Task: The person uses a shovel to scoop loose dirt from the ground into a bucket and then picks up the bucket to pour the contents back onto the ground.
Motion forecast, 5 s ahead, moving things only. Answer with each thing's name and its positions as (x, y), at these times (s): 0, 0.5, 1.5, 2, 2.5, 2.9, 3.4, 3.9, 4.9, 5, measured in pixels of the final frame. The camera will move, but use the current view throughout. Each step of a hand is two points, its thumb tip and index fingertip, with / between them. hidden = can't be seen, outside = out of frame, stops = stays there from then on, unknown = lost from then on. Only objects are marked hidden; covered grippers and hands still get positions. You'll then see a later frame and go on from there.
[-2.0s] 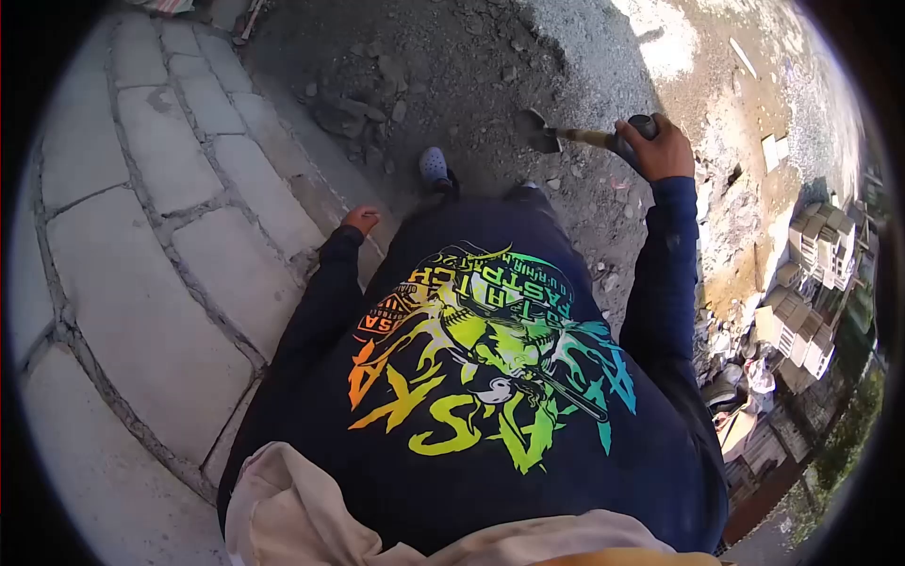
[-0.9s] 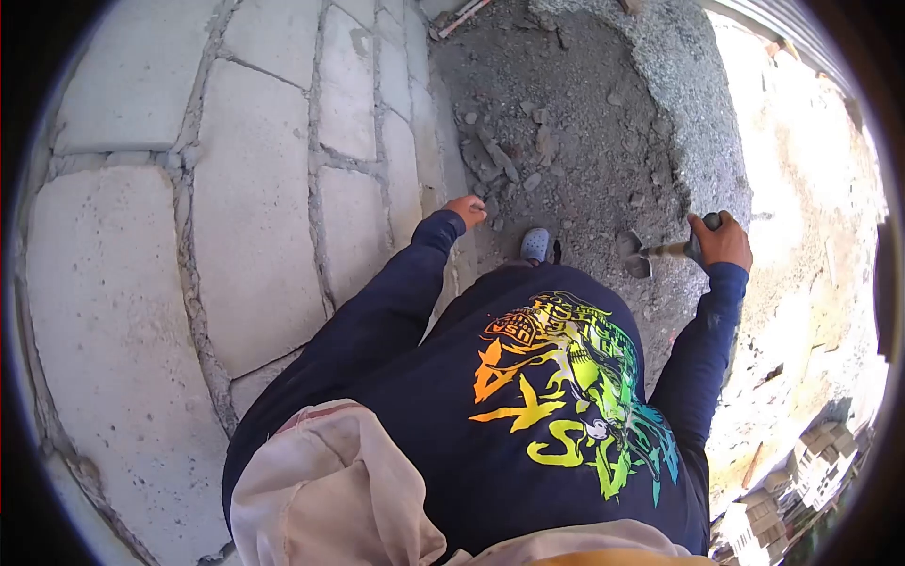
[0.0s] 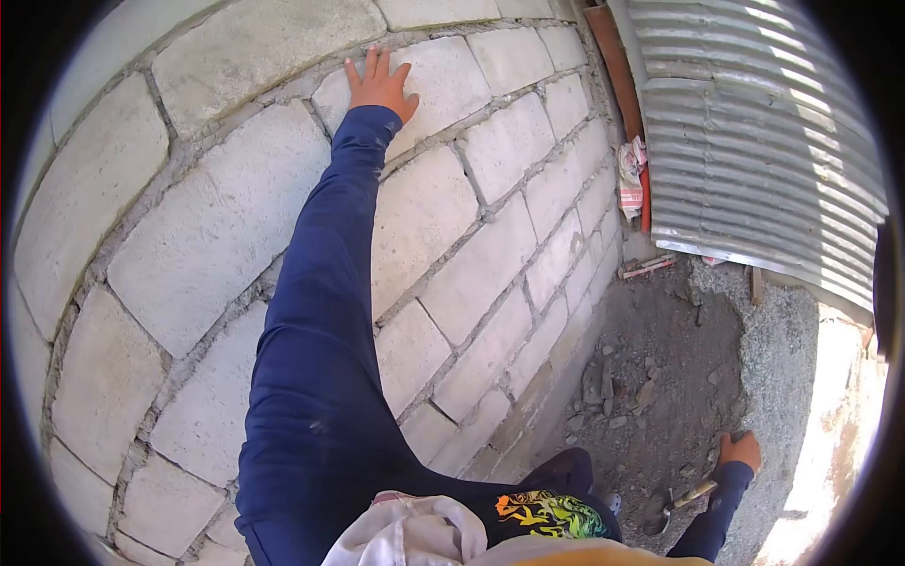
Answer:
wooden-handled shovel: (692, 495) (689, 493) hidden hidden (699, 491) (709, 475) (706, 452) (709, 470) (695, 478) (690, 477)

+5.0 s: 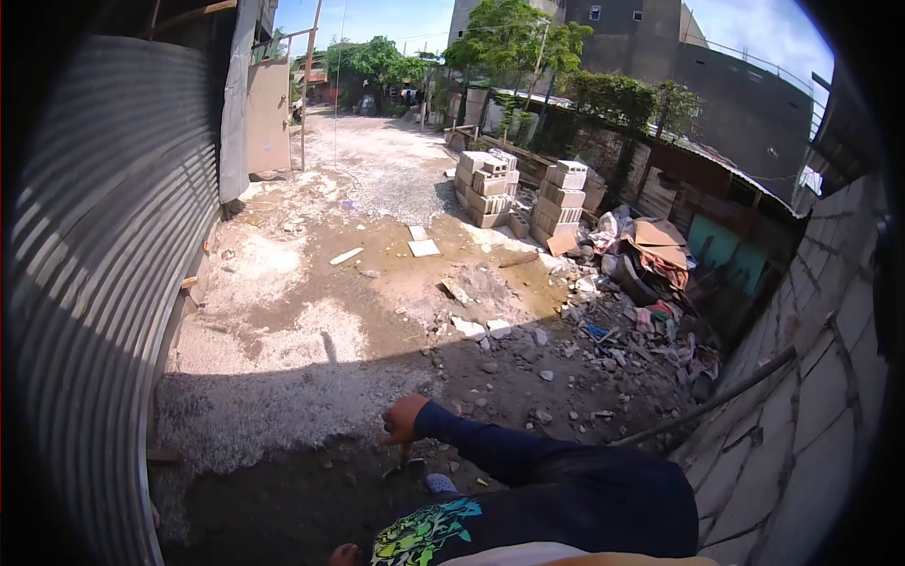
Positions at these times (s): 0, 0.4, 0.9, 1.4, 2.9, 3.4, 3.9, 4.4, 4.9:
wooden-handled shovel: (404, 451) (413, 456) (436, 448) (482, 427) (459, 427) (414, 455) (328, 522) (261, 547) (269, 498)
left hand: (357, 540)/(359, 545) (398, 515)/(415, 519) (437, 483)/(457, 500) (518, 426)/(527, 431) outside outside outside outside outside
right hand: (389, 442)/(398, 424) (405, 450)/(413, 433) (421, 441)/(426, 425) (496, 432)/(501, 420) (467, 416)/(484, 401) (435, 438)/(430, 425) (347, 513)/(353, 494) (280, 534)/(285, 513) (255, 444)/(267, 437)

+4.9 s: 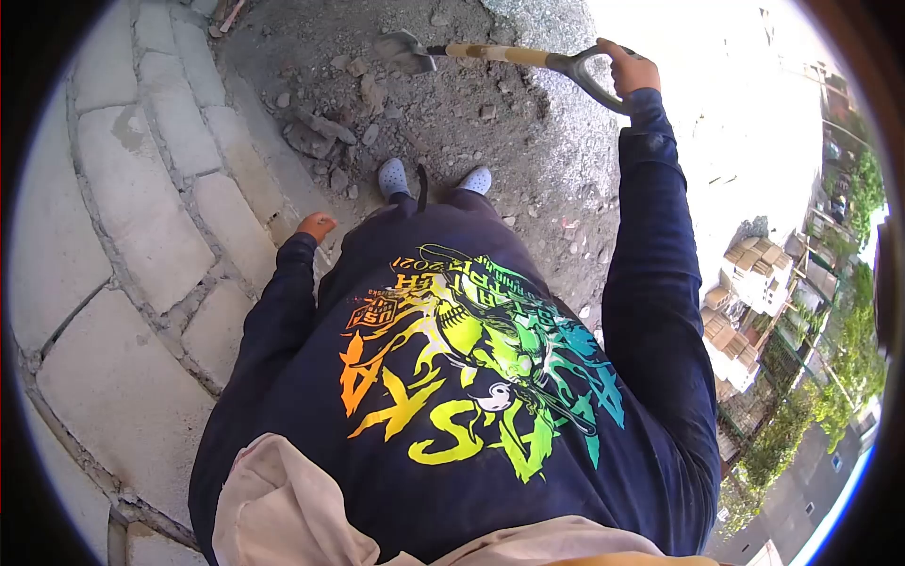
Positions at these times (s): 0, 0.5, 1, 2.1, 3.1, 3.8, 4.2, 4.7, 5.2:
wooden-handled shovel: (502, 55) (484, 88) (499, 133) (543, 244) (561, 261) (550, 267) (532, 269) (529, 271) (520, 259)
left hand: (336, 220)/(331, 219) (342, 178)/(339, 172) (338, 179)/(333, 175) (403, 297)/(395, 287) (412, 283)/(405, 273) (448, 301)/(447, 294) outside/(627, 539) (550, 563)/(641, 516) (373, 259)/(363, 253)
right hand: (595, 48)/(600, 61) (570, 98)/(573, 113) (561, 185)/(576, 189) (550, 281)/(558, 272) (546, 295)/(554, 273) (537, 304)/(545, 279) (537, 303)/(544, 286) (536, 310)/(544, 296) (505, 308)/(516, 295)

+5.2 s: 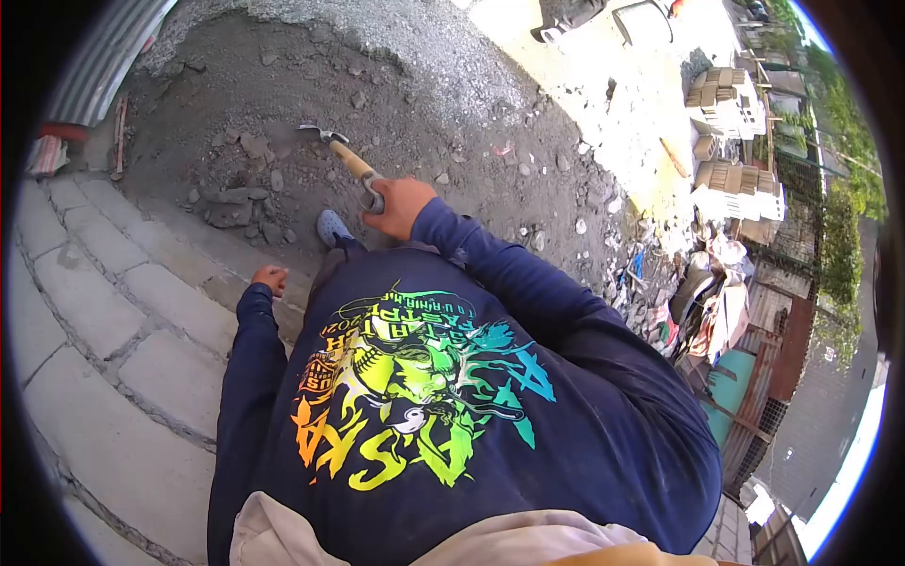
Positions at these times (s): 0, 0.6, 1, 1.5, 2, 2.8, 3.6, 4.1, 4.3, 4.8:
wooden-handled shovel: (351, 160) (339, 157) (327, 138) (312, 88) (406, 151) (336, 148) (328, 165) (383, 218) (438, 240) (626, 291)
left hand: (287, 265)/(281, 267) (262, 207)/(261, 204) (269, 265)/(268, 265) (249, 171)/(254, 193) (337, 141)/(340, 150) (289, 143)/(288, 147) (269, 148)/(268, 154) (308, 166)/(306, 172) (373, 168)/(370, 172) (603, 207)/(598, 210)
right hand: (368, 215)/(382, 199) (352, 215)/(368, 201) (342, 189)/(357, 174) (443, 91)/(466, 103) (562, 136)/(560, 149) (458, 122)/(455, 130) (480, 163)/(476, 175) (524, 263)/(515, 271) (553, 308)/(543, 314) (690, 429)/(680, 433)

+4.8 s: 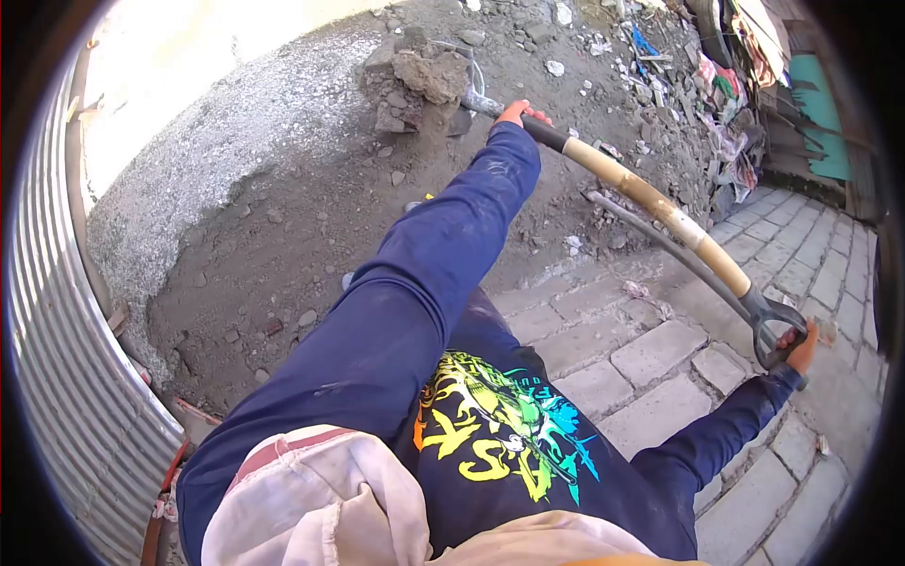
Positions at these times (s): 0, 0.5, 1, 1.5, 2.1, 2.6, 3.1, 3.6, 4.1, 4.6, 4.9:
wooden-handled shovel: (636, 191) (446, 147) (217, 444) (225, 395) (334, 236) (323, 266) (326, 296) (350, 308) (394, 301) (535, 231) (694, 144)
left hand: (521, 100)/(520, 108) (338, 244)/(332, 230) (327, 373)/(328, 371) (250, 375)/(273, 346) (310, 260)/(316, 261) (314, 299)/(316, 300) (305, 320)/(309, 322) (311, 340)/(314, 341) (317, 335)/(321, 337) (410, 193)/(410, 198) (542, 56)/(541, 62)
right hand: (810, 317)/(798, 329) (490, 186)/(536, 193) unknown

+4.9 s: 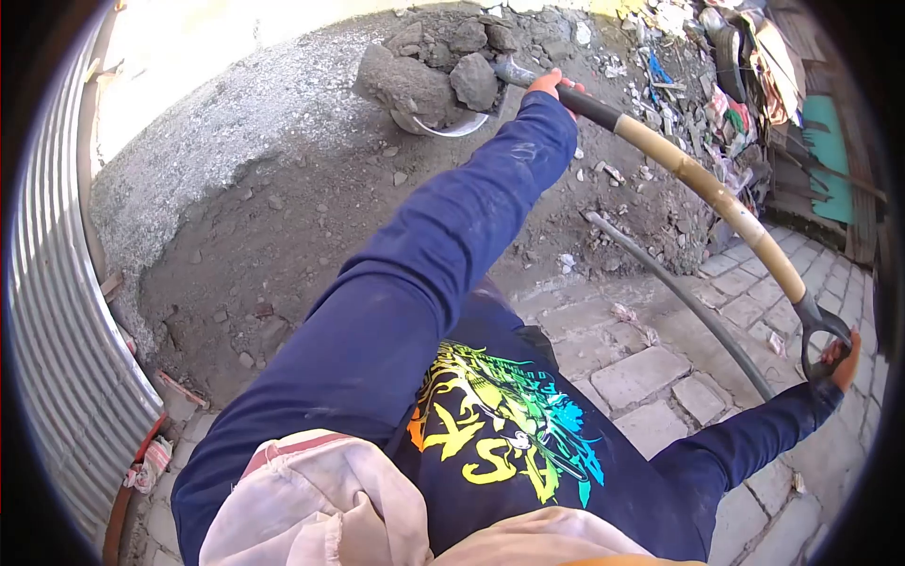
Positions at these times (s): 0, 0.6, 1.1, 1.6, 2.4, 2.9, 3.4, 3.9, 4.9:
wooden-handled shovel: (690, 173) (427, 155) (256, 532) (202, 378) (294, 239) (280, 285) (271, 298) (273, 294) (279, 299)
left hand: (549, 73)/(548, 79) (284, 306)/(280, 301) (298, 380)/(300, 375) (212, 370)/(230, 340) (287, 240)/(294, 243) (278, 289)/(282, 290) (271, 301)/(277, 302) (275, 301)/(278, 303) (280, 302)/(286, 303)
right hand: (853, 328)/(842, 346) (441, 176)/(499, 147) unknown

